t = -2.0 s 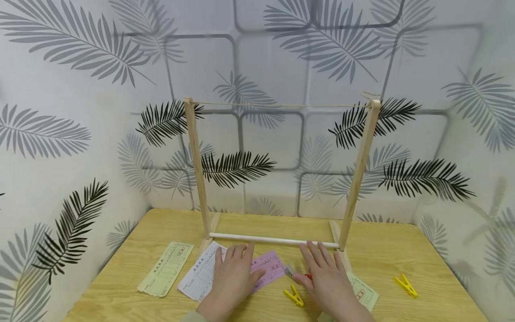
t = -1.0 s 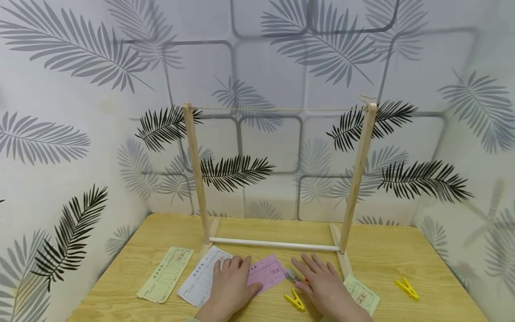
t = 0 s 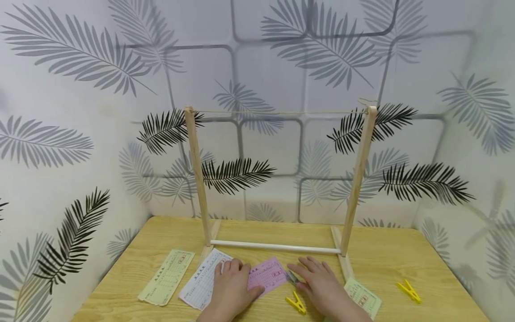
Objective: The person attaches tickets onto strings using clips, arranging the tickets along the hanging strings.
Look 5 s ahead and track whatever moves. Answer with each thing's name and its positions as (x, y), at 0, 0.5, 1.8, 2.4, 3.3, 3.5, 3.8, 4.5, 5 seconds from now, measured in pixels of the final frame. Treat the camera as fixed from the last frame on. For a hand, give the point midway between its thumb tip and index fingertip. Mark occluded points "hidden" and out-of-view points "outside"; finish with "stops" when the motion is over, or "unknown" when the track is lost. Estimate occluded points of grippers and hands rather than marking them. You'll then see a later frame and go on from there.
pink ticket: (265, 276) (265, 276) (266, 276) (266, 275) (262, 264) (262, 264) (260, 271) (258, 273) (258, 265)
silver metal clip: (292, 277) (292, 277) (302, 279) (301, 278) (306, 268) (307, 267) (307, 266) (307, 266) (311, 266)
left hand: (258, 268) (259, 270) (260, 268) (260, 268) (259, 262) (259, 262) (259, 259) (257, 262) (257, 257)
right hand: (291, 267) (291, 268) (293, 272) (291, 269) (296, 258) (297, 257) (297, 257) (300, 254) (304, 252)

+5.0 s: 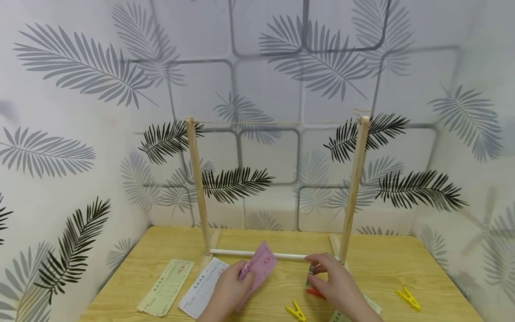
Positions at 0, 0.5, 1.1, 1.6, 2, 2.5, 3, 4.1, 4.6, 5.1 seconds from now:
pink ticket: (257, 272) (261, 274) (267, 262) (280, 242) (295, 229) (307, 211) (313, 200) (326, 177) (332, 170) (336, 166)
silver metal clip: (311, 273) (319, 259) (338, 223) (357, 181) (365, 148) (364, 115) (354, 110) (345, 119) (345, 123) (344, 124)
left hand: (256, 265) (258, 259) (263, 247) (274, 231) (287, 218) (297, 203) (302, 191) (314, 171) (320, 164) (323, 161)
right hand: (304, 259) (313, 244) (331, 211) (352, 174) (362, 144) (362, 116) (356, 108) (347, 113) (346, 118) (346, 120)

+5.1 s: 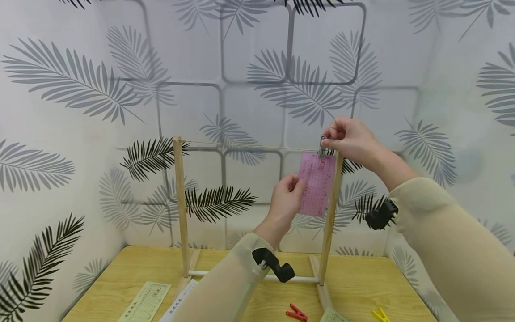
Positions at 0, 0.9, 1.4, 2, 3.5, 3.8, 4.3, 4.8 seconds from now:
left hand: (304, 180) (304, 182) (305, 181) (303, 181) (265, 198) (253, 207) (237, 226) (225, 237)
right hand: (325, 143) (324, 145) (323, 145) (318, 143) (318, 160) (318, 177) (309, 215) (297, 235)

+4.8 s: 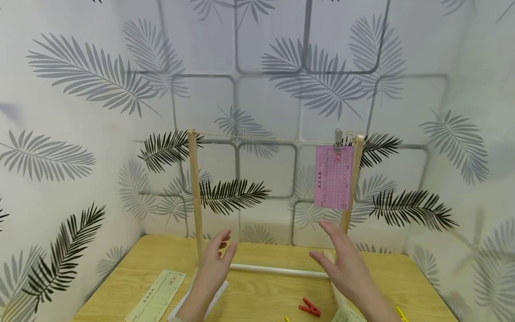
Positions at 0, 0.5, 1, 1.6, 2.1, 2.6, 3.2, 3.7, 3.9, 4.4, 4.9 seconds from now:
white ticket: (208, 301) (208, 301) (208, 301) (208, 301) (208, 301) (208, 301) (220, 289) (219, 289) (218, 289) (217, 289) (214, 287)
left hand: (239, 230) (222, 247) (217, 256) (212, 265) (208, 268) (205, 277) (202, 283) (200, 285) (199, 285) (199, 287) (198, 281)
right hand: (312, 230) (299, 248) (291, 266) (289, 285) (290, 291) (290, 298) (290, 303) stops

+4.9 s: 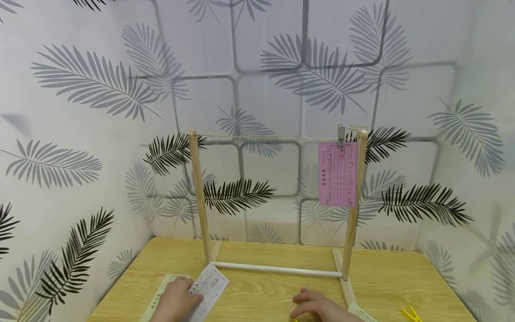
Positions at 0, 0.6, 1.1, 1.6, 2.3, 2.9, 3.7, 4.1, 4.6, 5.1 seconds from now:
white ticket: (206, 292) (208, 289) (209, 288) (211, 286) (215, 277) (218, 270) (236, 244) (252, 232) (269, 217) (279, 207)
yellow clothespin: (295, 320) (297, 320) (298, 319) (296, 311) (300, 296) (303, 286) (306, 231) (309, 206) (313, 164) (308, 138)
left hand: (206, 282) (208, 274) (211, 271) (212, 271) (214, 262) (217, 257) (236, 235) (250, 224) (265, 210) (272, 200)
right hand: (297, 306) (299, 307) (300, 305) (300, 299) (298, 279) (300, 269) (305, 223) (310, 199) (313, 159) (307, 134)

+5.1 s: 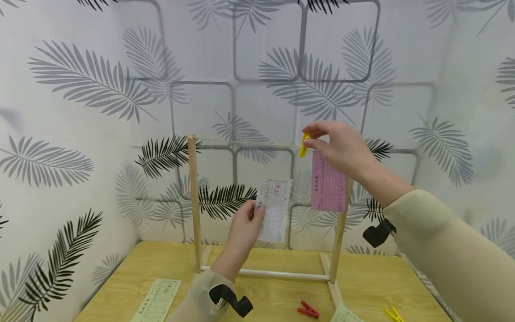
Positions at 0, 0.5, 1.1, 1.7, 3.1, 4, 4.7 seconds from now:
white ticket: (274, 210) (281, 200) (284, 192) (291, 187) (293, 183) stops
left hand: (266, 204) (274, 193) (279, 187) (284, 182) (286, 180) (285, 181) (277, 186)
right hand: (302, 141) (299, 130) (297, 131) (293, 135) (291, 141) stops

